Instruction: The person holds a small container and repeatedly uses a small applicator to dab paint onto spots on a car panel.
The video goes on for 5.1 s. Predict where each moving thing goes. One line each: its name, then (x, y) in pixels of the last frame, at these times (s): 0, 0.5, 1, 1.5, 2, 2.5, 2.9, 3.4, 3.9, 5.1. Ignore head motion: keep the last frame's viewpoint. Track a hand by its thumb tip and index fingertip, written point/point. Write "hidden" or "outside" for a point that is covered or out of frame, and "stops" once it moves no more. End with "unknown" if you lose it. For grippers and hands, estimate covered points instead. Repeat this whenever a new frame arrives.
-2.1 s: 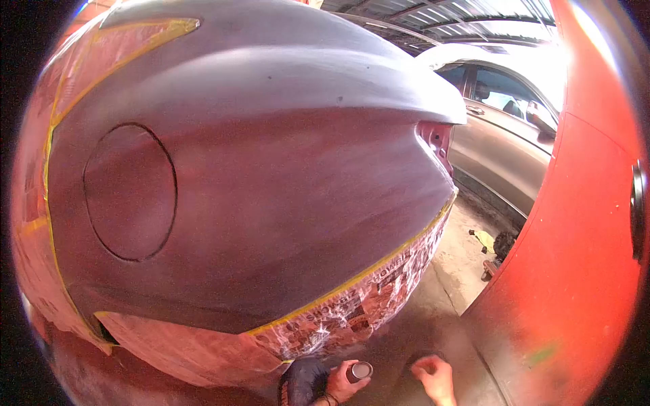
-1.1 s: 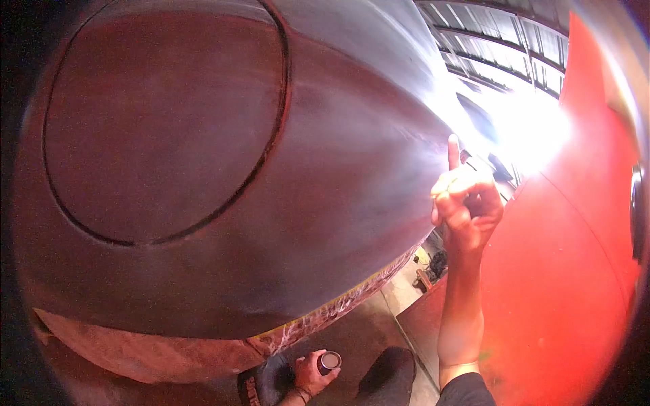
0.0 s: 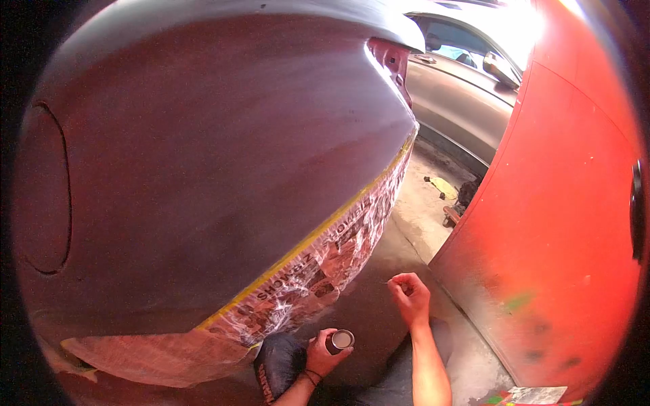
small dark paint container with metal rim: (340, 340) (340, 338) (339, 338) (339, 339) (339, 337) (342, 318) (342, 321) (343, 324) (341, 333) (342, 342)
thin paint applicator stick: (391, 282) (419, 128) (405, 50) (409, 149) (402, 237) (392, 295) (359, 313) (356, 316) (350, 326) (386, 105)
left hand: (352, 349)/(335, 331) (353, 345)/(334, 329) (351, 346)/(332, 330) (352, 348)/(333, 331) (352, 346)/(333, 328) (356, 330)/(331, 306) (356, 331)/(330, 307) (357, 332)/(332, 311) (355, 342)/(331, 323) (354, 349)/(336, 333)
right hand: (393, 283)/(395, 280) (434, 152)/(437, 146) (400, 51)/(403, 46) (421, 66)/(426, 54) (415, 260)/(421, 255) (379, 303)/(384, 289) (361, 316)/(364, 305) (357, 319)/(358, 310) (351, 330)/(351, 321) (386, 107)/(396, 98)

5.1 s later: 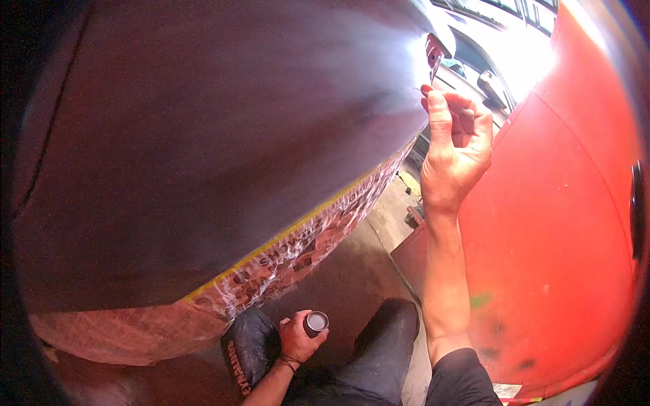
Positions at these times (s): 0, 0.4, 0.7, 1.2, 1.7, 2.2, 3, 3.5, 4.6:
thin paint applicator stick: (435, 96) (443, 105) (438, 104) (434, 102) (434, 101) (433, 101) (446, 110) (440, 106) (445, 114)

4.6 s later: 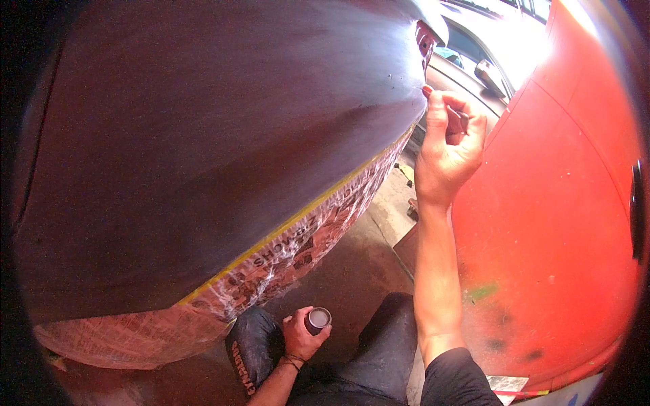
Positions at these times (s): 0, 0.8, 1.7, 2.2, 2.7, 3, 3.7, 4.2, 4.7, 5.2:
small dark paint container with metal rim: (318, 320) (319, 319) (320, 327) (328, 340) (321, 356) (302, 361) (284, 348) (291, 345) (291, 344) (290, 335)
thin paint applicator stick: (445, 106) (387, 264) (344, 280) (298, 276) (220, 266) (223, 271) (229, 285) (350, 353) (386, 360) (340, 337)
left hand: (330, 328)/(311, 309) (331, 327)/(312, 309) (331, 335)/(310, 317) (340, 348)/(316, 331) (338, 357)/(305, 350) (320, 364)/(287, 355) (299, 357)/(276, 336) (303, 353)/(284, 332) (302, 353)/(285, 331) (304, 342)/(282, 325)
right hand: (436, 99)/(444, 96) (386, 267)/(389, 259) (334, 279)/(336, 272) (236, 291)/(225, 281) (227, 274)/(219, 264) (218, 278)/(218, 274) (207, 281)/(195, 278) (338, 353)/(338, 347) (376, 360)/(376, 354) (332, 338)/(331, 331)

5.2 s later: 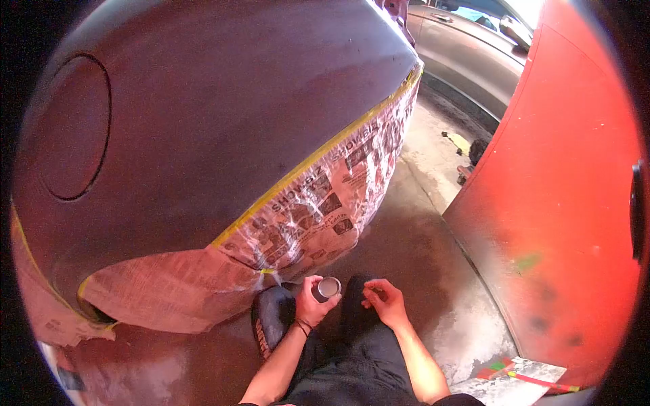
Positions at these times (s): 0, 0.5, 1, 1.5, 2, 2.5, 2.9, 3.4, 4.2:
small dark paint container with metal rim: (327, 288) (308, 284) (313, 286) (305, 290) (305, 288) (307, 289) (310, 292) (269, 338) (279, 342)
thin paint applicator stick: (374, 291) (363, 283) (342, 232) (273, 70) (152, 166) (147, 185) (283, 273) (352, 304) (351, 307)
left hand: (339, 295)/(321, 279) (321, 290)/(300, 275) (324, 291)/(304, 275) (318, 295)/(297, 278) (317, 294)/(296, 278) (319, 295)/(299, 277) (321, 299)/(303, 279) (281, 345)/(257, 328) (293, 353)/(261, 332)
right hand: (366, 292)/(366, 285) (356, 285)/(355, 280) (349, 280)/(349, 274) (267, 67)/(280, 42) (148, 157)/(139, 141) (155, 179)/(137, 167) (265, 155)/(264, 139) (349, 305)/(350, 296) (348, 309)/(348, 301)

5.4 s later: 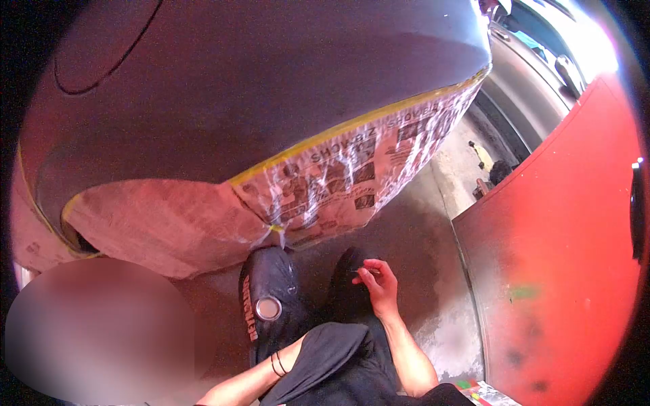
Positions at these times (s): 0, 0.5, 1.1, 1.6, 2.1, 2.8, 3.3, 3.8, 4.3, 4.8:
left hand: (338, 349)/(352, 335) (321, 363)/(328, 351) (317, 384)/(324, 375) (298, 390)/(308, 384) (295, 398)/(305, 397) (285, 368)/(292, 368) (326, 359)/(323, 357) (316, 359)/(309, 351) (308, 364)/(300, 352) (225, 309)/(228, 298)
right hand: (362, 269)/(364, 261) (365, 268)/(367, 260) (364, 267)/(366, 257) (368, 268)/(370, 258) (367, 269)/(368, 261) (367, 271)/(367, 263) (372, 267)/(374, 260) (557, 240)/(557, 200) (571, 250)/(578, 203) (621, 252)/(626, 210)

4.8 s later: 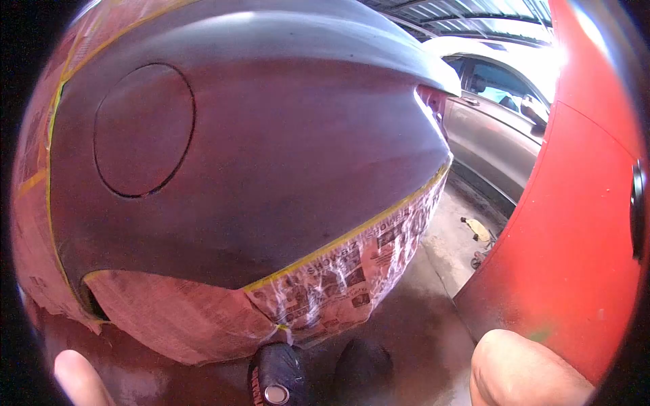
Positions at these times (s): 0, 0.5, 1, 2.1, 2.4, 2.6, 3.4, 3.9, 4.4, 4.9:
small dark paint container with metal rim: (276, 394) hidden hidden (273, 394) (288, 383) (308, 373) (299, 331) (294, 339) (290, 336) (297, 342)
thin paint applicator stick: hidden hidden hidden hidden hidden hidden (330, 323) (300, 331) (295, 334) (303, 337)
left hand: (243, 379)/(244, 373) (195, 376)/(205, 366) (268, 394)/(250, 381) (291, 400)/(268, 382) (298, 391)/(282, 372) (317, 383)/(305, 365) (313, 347)/(292, 312) (310, 353)/(287, 318) (305, 352)/(283, 318) (311, 354)/(288, 325)
right hand: (555, 282)/(559, 244) (409, 328)/(418, 319) (362, 351)/(366, 345) (357, 353)/(363, 345) (371, 352)/(379, 344) (385, 348)/(392, 342) (329, 330)/(340, 305) (308, 336)/(297, 316) (303, 344)/(291, 322) (308, 344)/(301, 321)

